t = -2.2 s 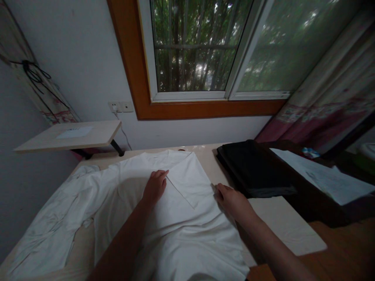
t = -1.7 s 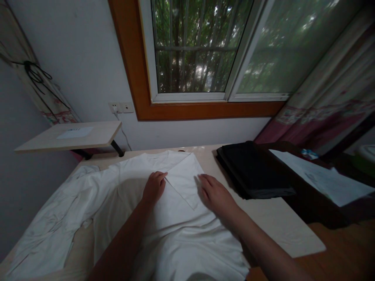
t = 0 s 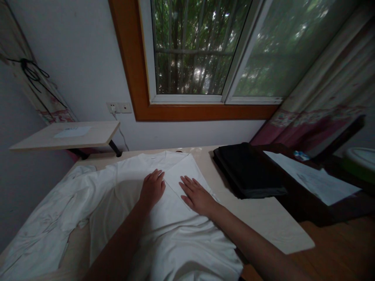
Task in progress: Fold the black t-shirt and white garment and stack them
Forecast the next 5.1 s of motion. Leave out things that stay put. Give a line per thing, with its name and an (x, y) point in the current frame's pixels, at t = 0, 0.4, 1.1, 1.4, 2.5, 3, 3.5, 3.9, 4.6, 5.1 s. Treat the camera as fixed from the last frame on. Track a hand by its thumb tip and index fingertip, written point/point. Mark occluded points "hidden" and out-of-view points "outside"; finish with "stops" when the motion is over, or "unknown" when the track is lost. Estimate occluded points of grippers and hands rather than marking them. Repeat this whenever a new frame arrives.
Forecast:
left hand: (162, 182)/(166, 174) (162, 182)/(166, 173) (162, 182)/(166, 174) (162, 182)/(165, 174) (162, 181)/(165, 173) (162, 181)/(163, 173) (165, 181)/(165, 173) (177, 182)/(178, 174) (156, 173)/(156, 164) (143, 167)/(139, 160)
right hand: (183, 197)/(179, 184) (175, 185)/(174, 172) (184, 163)/(186, 155) (187, 162)/(189, 154) (187, 171)/(189, 163) (189, 171)/(190, 164) (193, 170)/(192, 163) (202, 171)/(201, 164) (195, 175)/(196, 166) (181, 169)/(186, 160)

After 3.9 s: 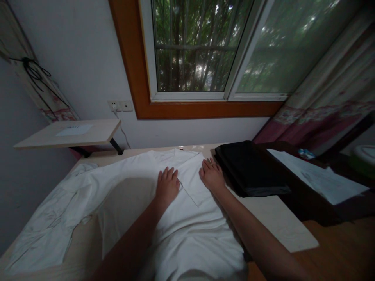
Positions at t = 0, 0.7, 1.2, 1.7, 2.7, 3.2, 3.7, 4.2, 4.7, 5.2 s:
left hand: (177, 180)/(179, 172) (157, 171)/(157, 162) (145, 165)/(140, 158) (137, 167)/(133, 159) (84, 194)/(85, 188) (86, 190)/(79, 176) (112, 181)/(114, 163) (143, 197)/(151, 191) (110, 193)/(112, 185) (112, 212)/(110, 193)
right hand: (203, 169)/(202, 162) (196, 173)/(198, 164) (182, 167)/(187, 158) stops

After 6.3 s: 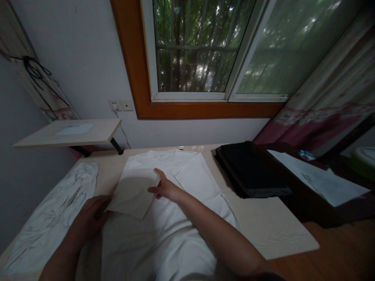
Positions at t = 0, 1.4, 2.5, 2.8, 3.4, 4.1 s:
left hand: (107, 211)/(111, 198) (112, 195)/(115, 190) (130, 158)/(131, 159) (133, 160)/(132, 161) (128, 158)/(127, 160) (127, 163)/(123, 165)
right hand: (148, 191)/(156, 169) (169, 178)/(166, 175) (168, 182)/(163, 177) (167, 183)/(162, 178) stops

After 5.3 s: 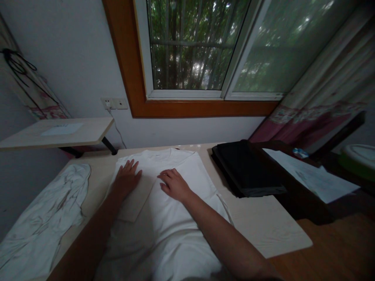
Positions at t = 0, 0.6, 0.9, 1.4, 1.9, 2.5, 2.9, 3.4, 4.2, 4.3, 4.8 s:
left hand: (141, 172)/(138, 163) (138, 172)/(137, 164) (139, 173)/(137, 163) (139, 173)/(137, 163) (134, 174)/(135, 167) (127, 183)/(129, 176) (112, 184)/(114, 175) (109, 182)/(111, 174) (117, 168)/(122, 164) (117, 167)/(123, 163) (116, 178)/(117, 171)
right hand: (162, 185)/(157, 177) (174, 172)/(172, 168) (180, 168)/(185, 160) (185, 163)/(189, 156) (191, 168)/(191, 161) (200, 179)/(198, 172) (200, 173)/(199, 172) (198, 167)/(195, 163) (198, 158)/(196, 156) (198, 158)/(197, 156) (204, 168)/(203, 164)

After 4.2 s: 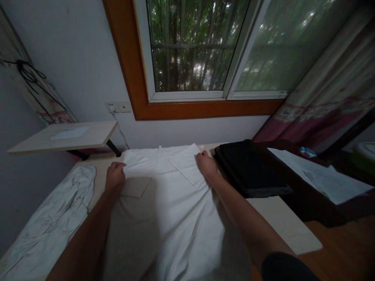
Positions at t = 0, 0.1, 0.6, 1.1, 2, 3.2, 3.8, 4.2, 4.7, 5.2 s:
left hand: (121, 169)/(126, 165) (121, 169)/(127, 165) (120, 179)/(121, 172) (117, 177)/(121, 171) (119, 173)/(118, 168) (120, 169)/(119, 162) (118, 180)/(118, 173) (112, 176)/(114, 172) (120, 169)/(122, 167) (120, 166)/(124, 162)
right hand: (201, 159)/(199, 157) (201, 158)/(199, 157) (206, 168)/(206, 165) (205, 167)/(205, 165) (203, 163)/(203, 162) (203, 161)/(202, 158) (204, 163)/(203, 161) (207, 162)/(203, 159) (203, 160)/(203, 159) (203, 158)/(202, 158)

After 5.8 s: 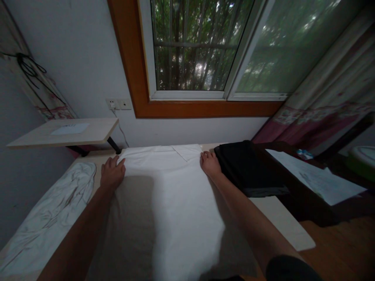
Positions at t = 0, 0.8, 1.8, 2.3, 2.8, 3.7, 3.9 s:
left hand: (123, 167)/(125, 160) (153, 181)/(152, 171) (149, 192)/(150, 181) (143, 198)/(142, 184) (131, 207)/(130, 190) (157, 185)/(157, 174) (149, 188)/(148, 176)
right hand: (202, 158)/(201, 154) (171, 177)/(173, 167) (178, 181)/(181, 170) (187, 185)/(188, 174) (202, 186)/(201, 175) (176, 180)/(175, 170) (190, 177)/(188, 169)

